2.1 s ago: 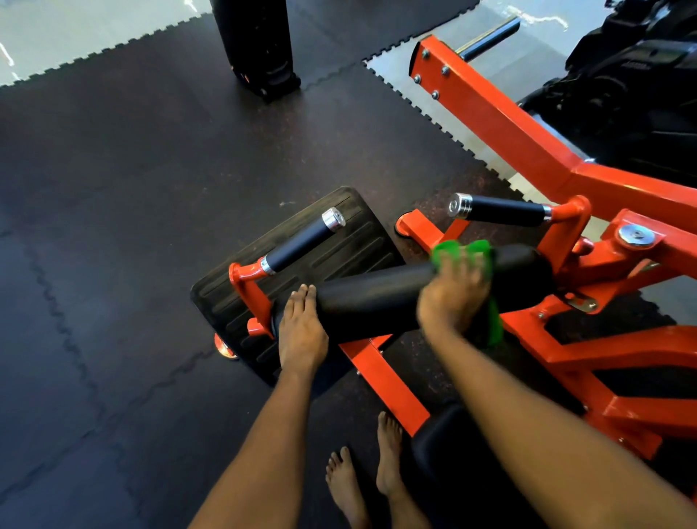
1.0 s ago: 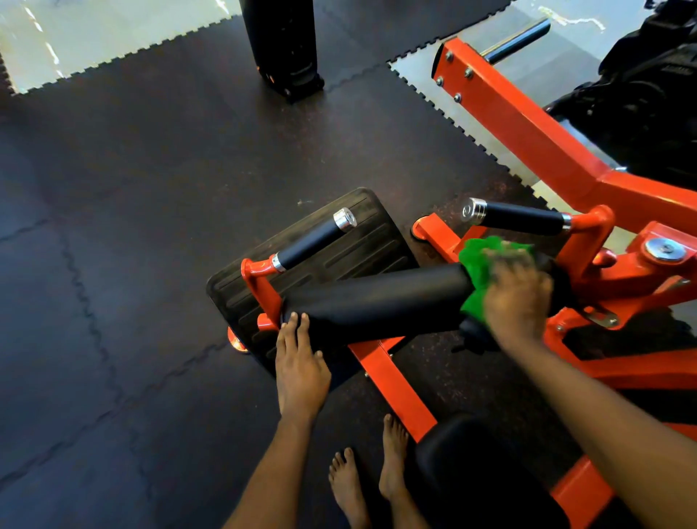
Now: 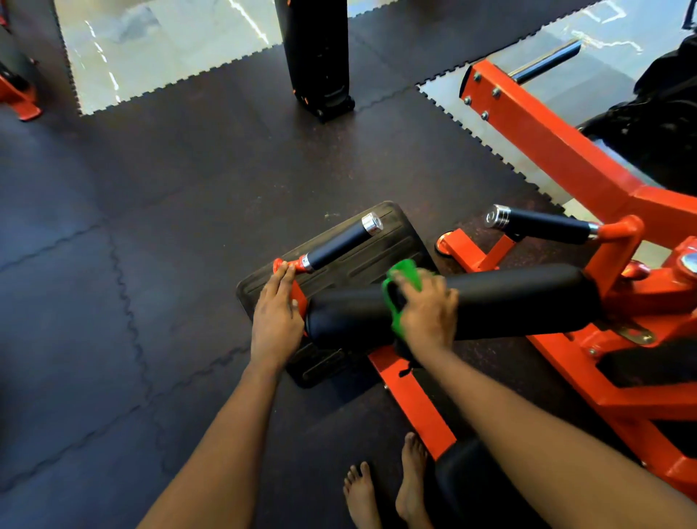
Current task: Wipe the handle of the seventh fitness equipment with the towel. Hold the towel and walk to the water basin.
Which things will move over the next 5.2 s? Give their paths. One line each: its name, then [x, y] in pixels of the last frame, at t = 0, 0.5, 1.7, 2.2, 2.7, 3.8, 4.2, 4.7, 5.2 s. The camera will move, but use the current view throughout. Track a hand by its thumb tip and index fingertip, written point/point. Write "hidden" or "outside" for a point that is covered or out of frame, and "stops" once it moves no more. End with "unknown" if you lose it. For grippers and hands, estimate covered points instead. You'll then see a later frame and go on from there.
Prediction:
green and black towel: [403, 300] [413, 306] [56, 103] outside outside outside outside outside outside
left hand: [292, 305]/[288, 266] [294, 310]/[290, 265] outside unknown
right hand: [414, 305]/[406, 275] [377, 333]/[377, 286] [131, 3]/outside outside outside outside outside outside outside

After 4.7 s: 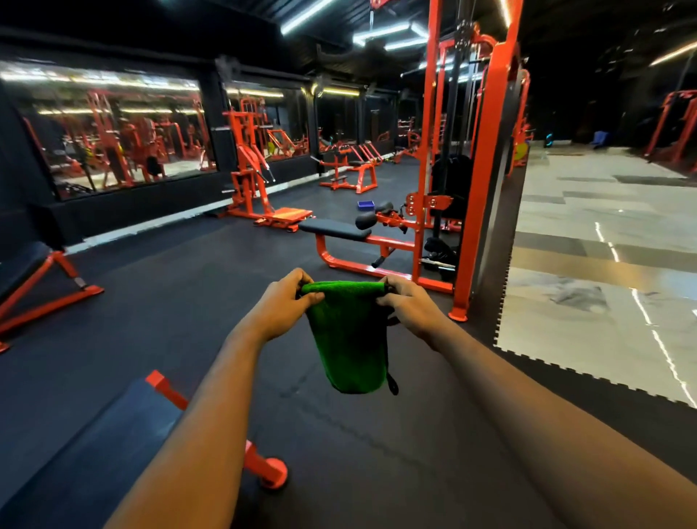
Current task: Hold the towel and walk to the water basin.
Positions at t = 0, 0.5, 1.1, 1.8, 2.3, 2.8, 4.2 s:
green and black towel: [351, 336] [349, 265] [307, 235] [280, 203] [260, 195] [252, 184] [267, 170]
left hand: [320, 294]/[311, 293] [326, 237]/[323, 236] [286, 217]/[285, 216] [266, 193]/[265, 192] [246, 185]/[245, 185] [243, 178]/[242, 177] [261, 164]/[261, 162]
right hand: [383, 302]/[379, 299] [367, 241]/[363, 237] [317, 216]/[315, 215] [290, 193]/[287, 190] [266, 183]/[264, 183] [260, 177]/[258, 176] [274, 166]/[274, 165]

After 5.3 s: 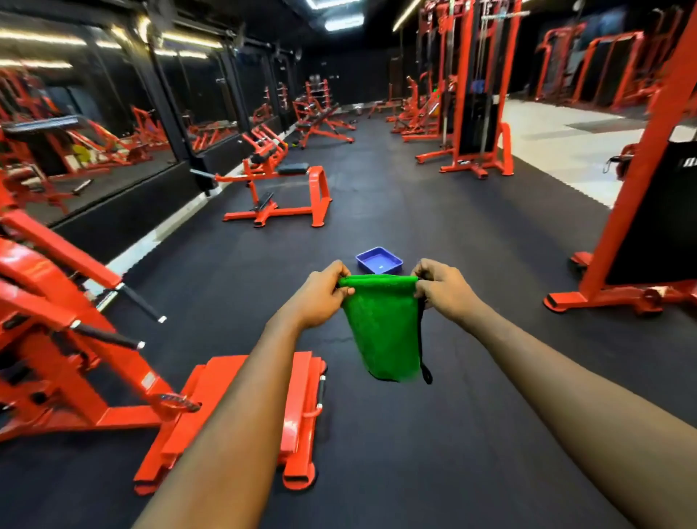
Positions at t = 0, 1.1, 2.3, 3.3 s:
green and black towel: [386, 326] [379, 198] [378, 174] [379, 237]
left hand: [349, 288]/[349, 283] [360, 189]/[359, 186] [364, 170]/[364, 169] [371, 239]/[370, 239]
right hand: [422, 292]/[419, 285] [393, 185]/[390, 181] [385, 167]/[383, 164] [385, 234]/[383, 235]

